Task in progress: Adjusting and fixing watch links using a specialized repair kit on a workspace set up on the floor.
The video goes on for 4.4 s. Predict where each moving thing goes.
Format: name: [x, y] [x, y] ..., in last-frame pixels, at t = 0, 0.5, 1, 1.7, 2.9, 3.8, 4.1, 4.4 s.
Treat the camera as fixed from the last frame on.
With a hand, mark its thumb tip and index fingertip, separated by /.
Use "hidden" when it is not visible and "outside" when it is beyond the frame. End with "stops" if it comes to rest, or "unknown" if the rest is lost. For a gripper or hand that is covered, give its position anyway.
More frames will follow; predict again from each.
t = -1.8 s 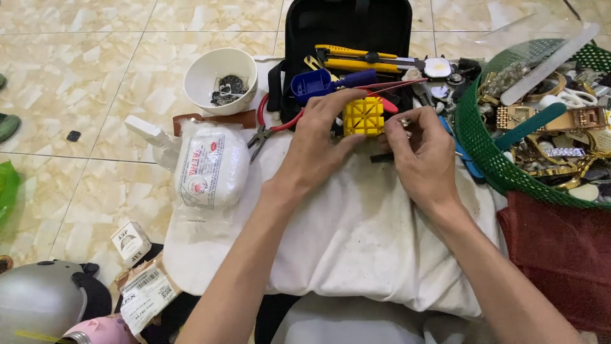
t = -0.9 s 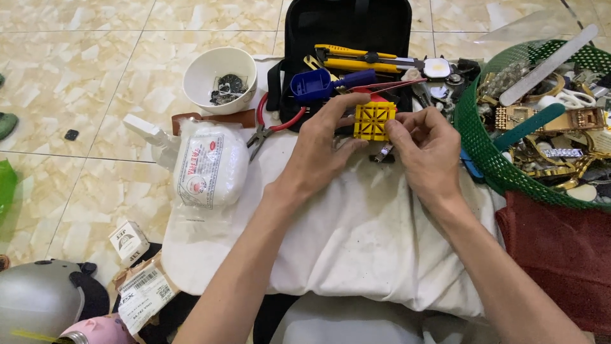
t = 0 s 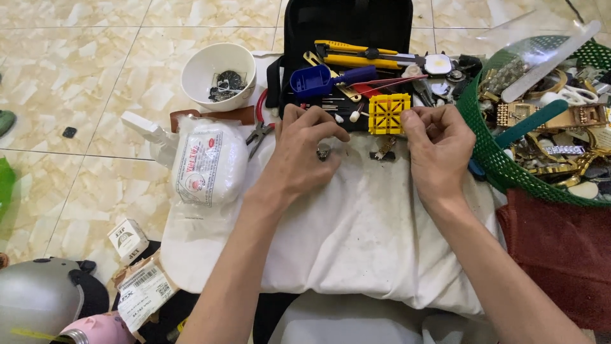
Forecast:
yellow slotted band holder block: [389, 114] [388, 114] [387, 115] [386, 114] [344, 97] stops
watch with silver link band: [384, 152] [384, 152] [384, 152] [384, 152] [381, 152] [371, 139] [375, 140] [368, 137]
left hand: [333, 155]/[346, 144] [345, 154]/[352, 150] [322, 138]/[327, 134] [312, 149]/[321, 138] [322, 108]/[324, 75] [357, 147]/[364, 126] [358, 152]/[366, 131] [358, 147]/[360, 132]
right hand: [407, 111]/[418, 128] [406, 110]/[415, 127] [403, 109]/[414, 126] [403, 109]/[415, 126] [388, 154]/[380, 146] [359, 147]/[360, 134] [362, 146]/[367, 133] [363, 150]/[367, 131]

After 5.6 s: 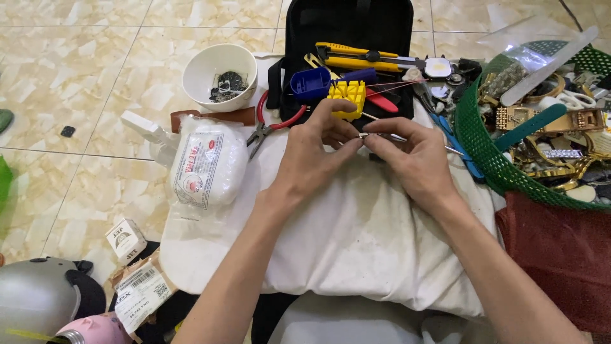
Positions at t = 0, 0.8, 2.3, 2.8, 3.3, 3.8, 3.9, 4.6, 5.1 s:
small silver watch link: hidden hidden [312, 141] [327, 135] [325, 137] [332, 142] [330, 138] [344, 131] [346, 133]
left hand: [361, 144]/[354, 108] [313, 167]/[325, 142] [311, 150]/[318, 131] [326, 140]/[334, 129] [328, 152]/[329, 132] [335, 154]/[331, 140] [333, 150]/[329, 135] [341, 137]/[342, 123] [344, 141]/[345, 124]
right hand: [368, 142]/[370, 126] [366, 151]/[363, 144] [369, 150]/[364, 140] [371, 148]/[367, 137] [369, 149]/[365, 138] [367, 148]/[364, 137] [366, 147]/[364, 138] [361, 137]/[357, 127] [360, 138]/[356, 130]

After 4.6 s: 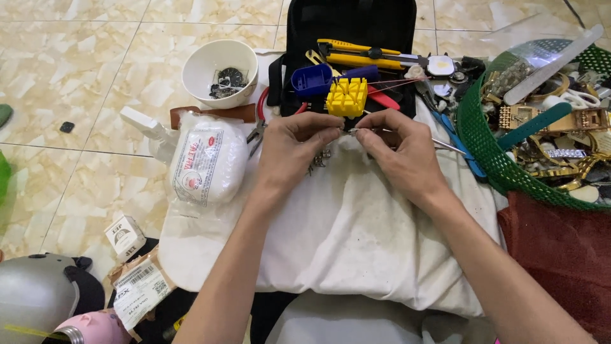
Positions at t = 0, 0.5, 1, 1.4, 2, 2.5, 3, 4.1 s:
left hand: [340, 135]/[341, 121] [343, 139]/[344, 122] [344, 137]/[344, 120] [344, 137]/[343, 122] [340, 132]/[346, 120] [344, 133]/[342, 124] [344, 136]/[344, 128] [337, 122]/[336, 124]

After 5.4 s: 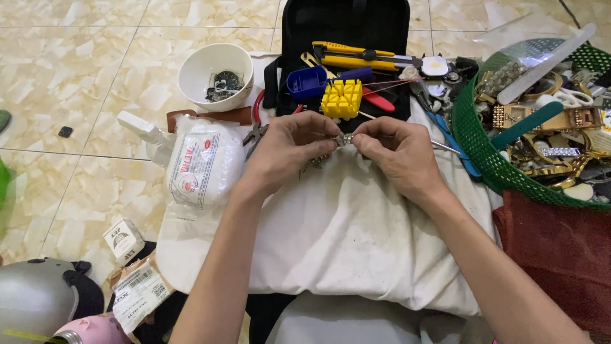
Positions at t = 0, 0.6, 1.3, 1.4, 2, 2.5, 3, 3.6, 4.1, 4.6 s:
watch with silver link band: [350, 139] [350, 141] [350, 142] [350, 143] [348, 146] [349, 142] [348, 141] [351, 142] [359, 147] [363, 145]
right hand: [356, 141]/[354, 134] [355, 145]/[353, 138] [356, 145]/[352, 142] [355, 146]/[352, 144] [354, 148]/[350, 145] [352, 144]/[350, 140] [353, 142]/[350, 137] [360, 144]/[351, 126] [351, 153]/[349, 141] [351, 149]/[352, 139]

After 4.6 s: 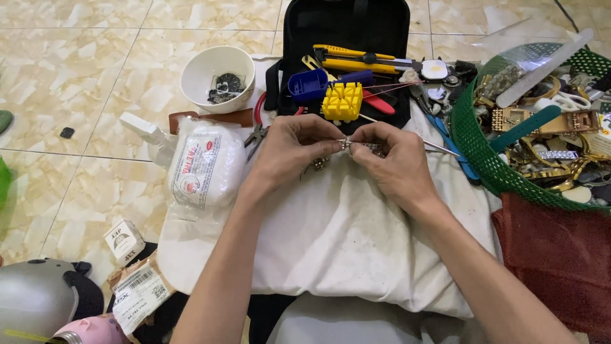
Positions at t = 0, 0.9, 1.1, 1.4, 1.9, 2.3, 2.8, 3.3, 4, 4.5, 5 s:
left hand: [341, 152]/[342, 137] [327, 146]/[340, 136] [336, 159]/[344, 141] [339, 161]/[344, 148] [343, 162]/[345, 154] [344, 161]/[342, 152] [340, 164]/[339, 156] [343, 167]/[341, 157] [339, 164]/[338, 157] [338, 163]/[339, 154] [312, 153]/[331, 140]
right hand: [351, 151]/[353, 141] [353, 160]/[348, 150] [353, 162]/[348, 151] [358, 165]/[348, 156] [357, 166]/[357, 143] [394, 140]/[374, 134] [383, 149]/[377, 126] [352, 165]/[350, 156] [356, 158]/[353, 152] [354, 159]/[351, 155] [352, 160]/[350, 154]

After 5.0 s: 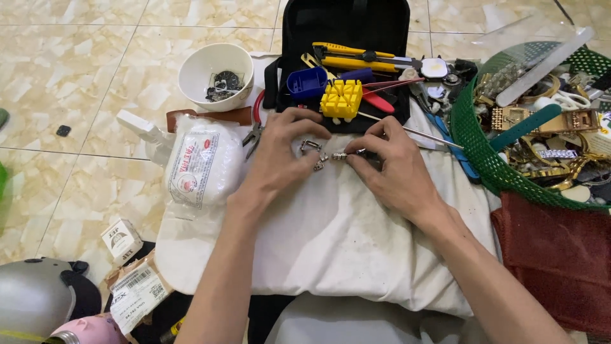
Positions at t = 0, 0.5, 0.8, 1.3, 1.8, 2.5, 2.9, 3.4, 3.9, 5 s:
left hand: [311, 152]/[330, 139] [295, 156]/[317, 140] [301, 152]/[314, 137] [290, 135]/[304, 123] [287, 173]/[298, 164] [295, 174]/[304, 163] [296, 174]/[305, 163] [291, 175]/[302, 165] [291, 175]/[302, 165] [298, 166]/[303, 157]
right hand: [351, 160]/[349, 153] [352, 160]/[350, 153] [351, 160]/[349, 153] [351, 160]/[348, 153] [351, 161]/[350, 155] [351, 159]/[348, 154] [327, 172]/[322, 152] [329, 153]/[324, 153] [362, 153]/[356, 141] [354, 163]/[352, 152]

